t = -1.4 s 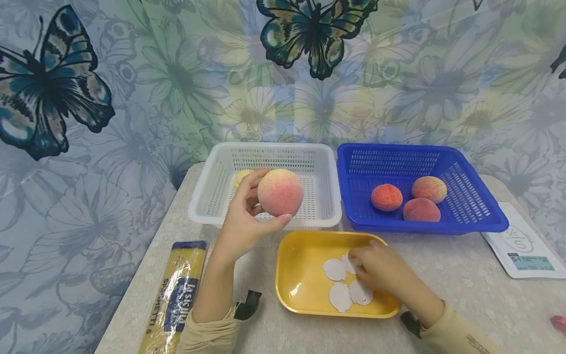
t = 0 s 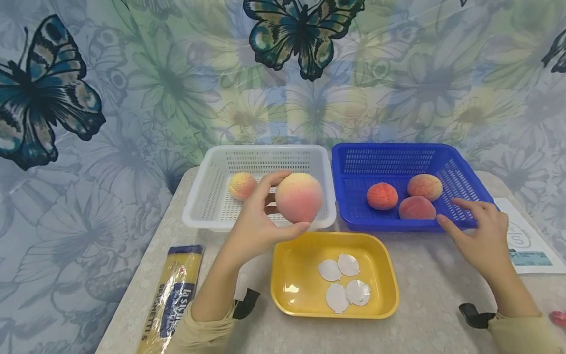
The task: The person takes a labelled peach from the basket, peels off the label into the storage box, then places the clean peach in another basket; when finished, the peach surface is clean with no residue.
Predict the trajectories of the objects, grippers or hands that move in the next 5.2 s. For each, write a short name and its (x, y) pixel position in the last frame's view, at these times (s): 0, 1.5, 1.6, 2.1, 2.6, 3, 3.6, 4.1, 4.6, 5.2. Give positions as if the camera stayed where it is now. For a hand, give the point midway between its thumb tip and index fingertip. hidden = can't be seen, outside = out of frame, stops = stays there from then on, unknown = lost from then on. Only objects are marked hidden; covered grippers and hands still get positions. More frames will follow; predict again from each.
pink and yellow peach: (299, 198) (364, 185) (363, 186) (370, 196) (369, 196) (369, 198) (365, 195) stops
left hand: (294, 199) (361, 186) (361, 186) (367, 196) (368, 197) (371, 195) (381, 179) (356, 154) (242, 183) (211, 202)

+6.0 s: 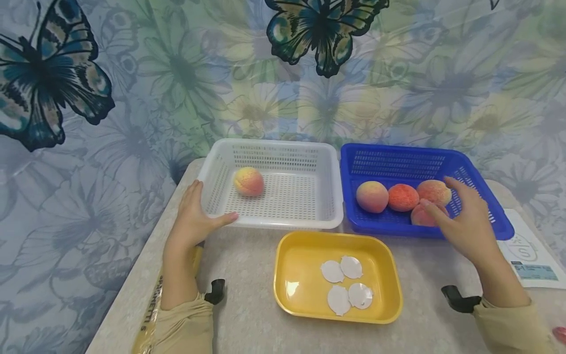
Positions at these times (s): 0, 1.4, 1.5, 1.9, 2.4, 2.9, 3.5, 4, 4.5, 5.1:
yellow peach with pink blush: (249, 182) (248, 181) (247, 181) (250, 184) (248, 189) (247, 199) (244, 199) (244, 200) (244, 197) (260, 173)
round black and gold fruit label with white back: hidden hidden hidden hidden hidden (233, 194) (233, 195) (232, 195) (233, 191) (252, 158)
right hand: (427, 188) (241, 184) (240, 184) (243, 185) (239, 187) (241, 196) (237, 196) (237, 200) (238, 198) (250, 172)

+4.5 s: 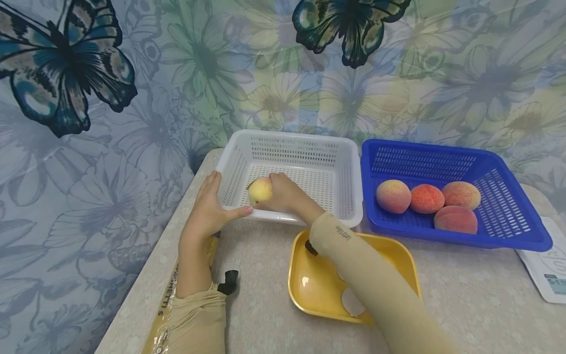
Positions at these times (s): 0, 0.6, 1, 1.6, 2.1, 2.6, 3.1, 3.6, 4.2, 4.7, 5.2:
yellow peach with pink blush: (261, 191) (279, 167) (306, 177) (329, 208) (326, 211) (328, 211) (313, 202) (305, 196) (304, 197) (305, 197) (315, 200)
round black and gold fruit label with white back: (250, 184) (271, 151) (298, 158) (324, 194) (339, 208) (348, 200) (381, 202) (348, 274) (323, 288) stops
right hand: (255, 192) (269, 166) (298, 173) (323, 210) (338, 215) (354, 207) (385, 199) (345, 268) (314, 285) (312, 285) (337, 271)

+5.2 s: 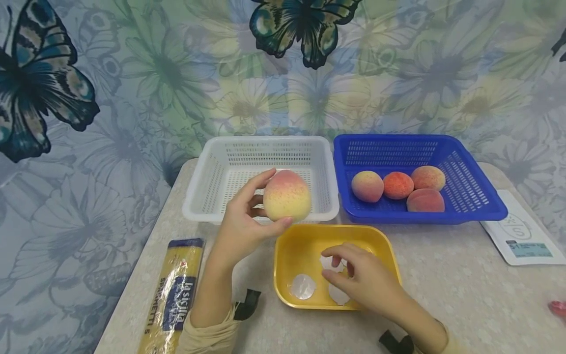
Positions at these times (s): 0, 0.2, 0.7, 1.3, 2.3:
yellow peach with pink blush: (287, 197) (301, 202) (355, 195) (384, 190) (383, 200)
left hand: (278, 196) (294, 202) (351, 191) (383, 187) (382, 200)
right hand: (316, 264) (366, 237) (463, 195) stops

